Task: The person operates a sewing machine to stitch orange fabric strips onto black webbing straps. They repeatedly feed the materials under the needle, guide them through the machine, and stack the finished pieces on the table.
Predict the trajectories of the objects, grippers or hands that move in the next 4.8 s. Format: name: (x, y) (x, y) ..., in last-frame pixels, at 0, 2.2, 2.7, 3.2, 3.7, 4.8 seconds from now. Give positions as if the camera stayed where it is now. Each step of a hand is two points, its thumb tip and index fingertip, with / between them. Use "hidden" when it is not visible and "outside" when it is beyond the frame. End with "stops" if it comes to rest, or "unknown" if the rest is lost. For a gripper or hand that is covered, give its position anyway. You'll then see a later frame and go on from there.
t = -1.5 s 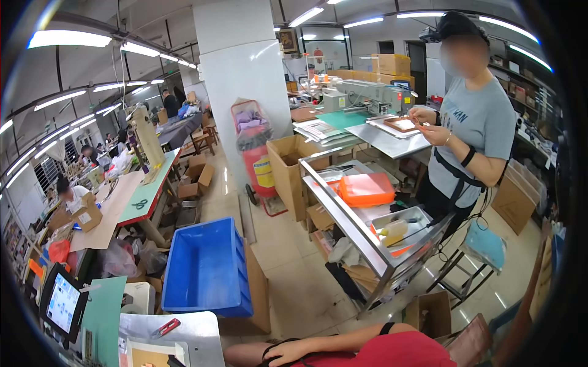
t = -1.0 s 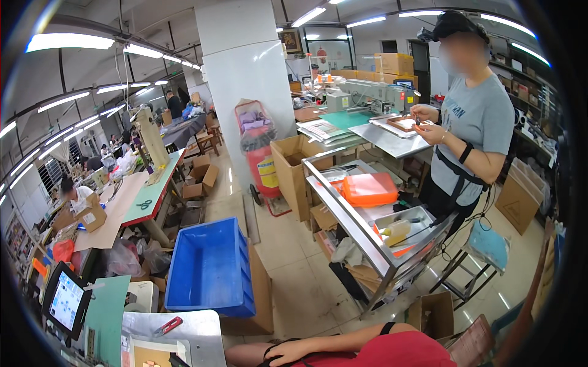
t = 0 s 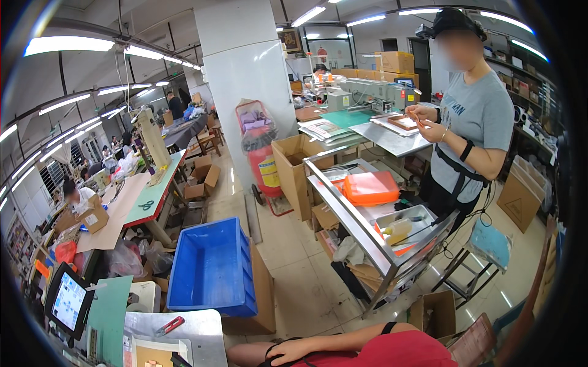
red thread snips: (170, 327) (170, 327) (173, 323) (168, 321) (149, 330) (159, 328)
right hand: (271, 365)/(267, 360) outside (184, 324)/(168, 320) (175, 320)/(170, 318) (166, 344)/(162, 343) outside

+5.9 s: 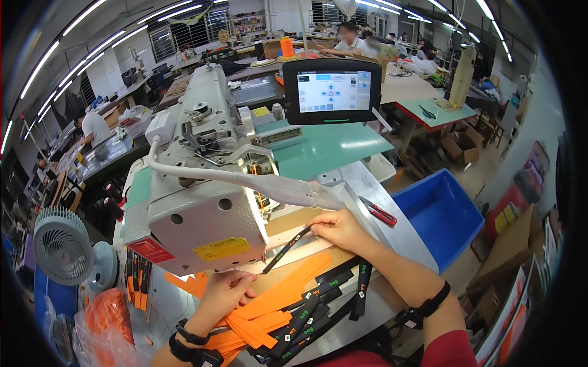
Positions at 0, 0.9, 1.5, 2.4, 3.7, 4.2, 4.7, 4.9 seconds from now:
black printed webbing strap: (288, 248) (289, 238) (286, 230) (289, 229) (299, 241) (297, 244) (300, 242) (302, 242)
left hand: (250, 278)/(254, 279) (246, 278)/(252, 278) (246, 278)/(252, 278) (248, 279)/(253, 279) (259, 289)/(253, 262) (259, 291)/(258, 260) stops
right hand: (311, 229)/(307, 226) (316, 225)/(315, 224) (314, 226)/(313, 221) (317, 228)/(317, 225) (325, 235)/(318, 229) (319, 238)/(316, 231) stops

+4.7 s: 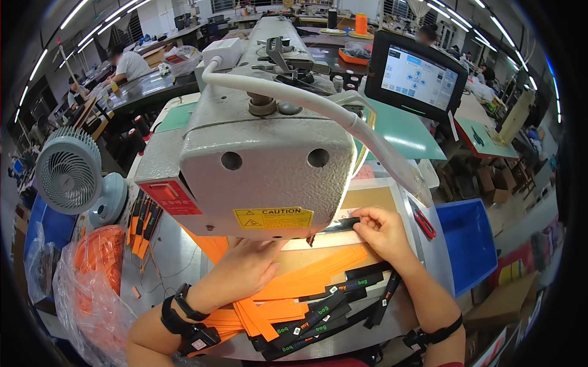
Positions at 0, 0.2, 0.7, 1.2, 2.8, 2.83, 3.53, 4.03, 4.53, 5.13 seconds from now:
black printed webbing strap: (334, 227) (336, 227) (332, 227) (329, 228) (310, 225) (309, 225) (331, 227) (335, 228) (328, 228) (310, 226)
left hand: (275, 267)/(287, 233) (276, 269)/(288, 232) (280, 269)/(285, 236) (280, 269)/(285, 233) (266, 267)/(273, 235) (266, 266)/(273, 235) (268, 262)/(280, 234) (267, 264)/(280, 234) (256, 266)/(270, 241) (234, 263)/(244, 239)
right hand: (354, 227)/(353, 217) (355, 227)/(352, 218) (357, 228)/(353, 219) (352, 222)/(351, 218) (308, 251)/(293, 229) (308, 251)/(293, 229) (376, 223)/(356, 220) (369, 231)/(355, 225) (345, 238)/(336, 226) (333, 251)/(322, 227)

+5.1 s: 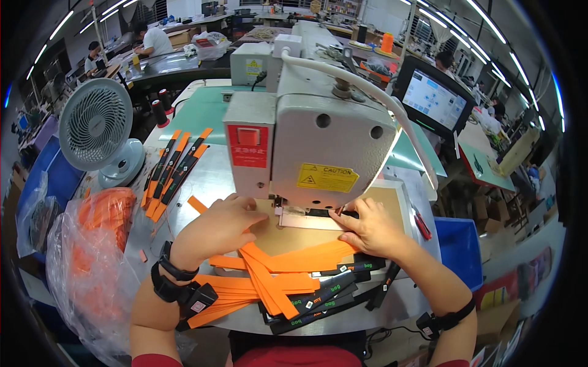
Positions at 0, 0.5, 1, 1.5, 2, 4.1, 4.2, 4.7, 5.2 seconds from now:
black printed webbing strap: (323, 213) (324, 214) (341, 216) (357, 218) (337, 214) stops
black printed webbing strap: (384, 285) (384, 285) (384, 285) (384, 285) (384, 285) (384, 285) (384, 285) (358, 285) hidden
bunch of black printed straps: (322, 299) (322, 299) (322, 299) (322, 299) (322, 299) (322, 299) (322, 299) (326, 296) (310, 299)
left hand: (251, 237)/(263, 216) (267, 232)/(270, 211) (266, 234)/(264, 204) (260, 231)/(265, 201) (254, 222)/(252, 205) (237, 254)/(238, 242) (234, 249)/(235, 241) (231, 309)/(232, 294) (242, 277)/(263, 255)
right hand: (342, 238)/(334, 215) (358, 234)/(352, 220) (384, 225)/(370, 219) (382, 230)/(371, 220) (367, 226)/(364, 217) (387, 266)/(381, 254) (388, 278)/(380, 266) (385, 282)/(385, 273) (326, 313)/(323, 280)

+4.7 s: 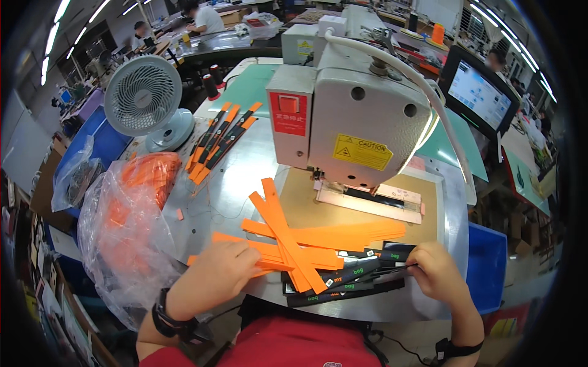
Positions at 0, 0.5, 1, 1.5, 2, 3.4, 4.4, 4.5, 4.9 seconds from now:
bunch of orange fabric strips: (292, 250) (300, 240) (313, 237) (315, 229) (311, 236) (335, 243) stops
bunch of black printed straps: (347, 277) (331, 278) (342, 275) (336, 274) (344, 283) stops
left hand: (253, 274)/(257, 259) (271, 246)/(295, 227) (284, 254)/(294, 221) (258, 246)/(283, 224) (274, 240)/(288, 220) (310, 203)/(314, 198) (315, 225)/(322, 194) stops
right hand: (408, 277)/(409, 267) (344, 296)/(349, 261) (372, 284)/(392, 239) (361, 276)/(372, 237) (347, 264)/(344, 232) (362, 207)/(370, 210) (376, 203)/(381, 208) (376, 205)/(381, 208) (376, 206)/(375, 195)

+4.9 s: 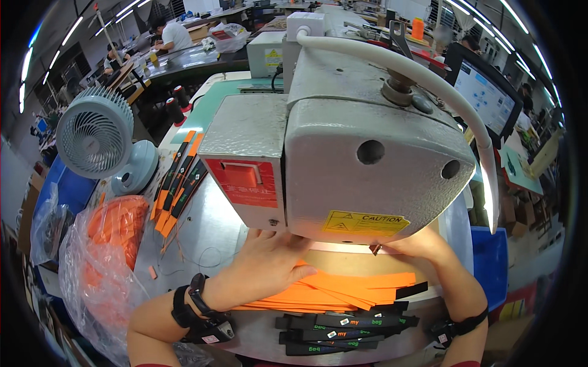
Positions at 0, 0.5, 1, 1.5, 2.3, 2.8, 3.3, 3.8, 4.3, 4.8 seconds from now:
orange fabric strip: hidden hidden hidden hidden hidden (404, 237) (393, 237) (383, 236) stops
left hand: (309, 270)/(311, 233) (313, 269)/(310, 234) (308, 271)/(311, 240) (310, 270)/(316, 236) (309, 269)/(317, 237) (307, 268)/(318, 243) (305, 268)/(313, 246) (302, 269)/(310, 245) (301, 270)/(311, 244) (303, 268)/(319, 240)
right hand: (371, 238)/(369, 223) (368, 244)/(372, 223) (381, 235)/(394, 234) (380, 231)/(393, 232) (382, 234)/(386, 226) (397, 237)/(394, 230) (407, 242)/(404, 227) (409, 244)/(406, 227) (412, 242)/(412, 226) (403, 256)/(399, 242)

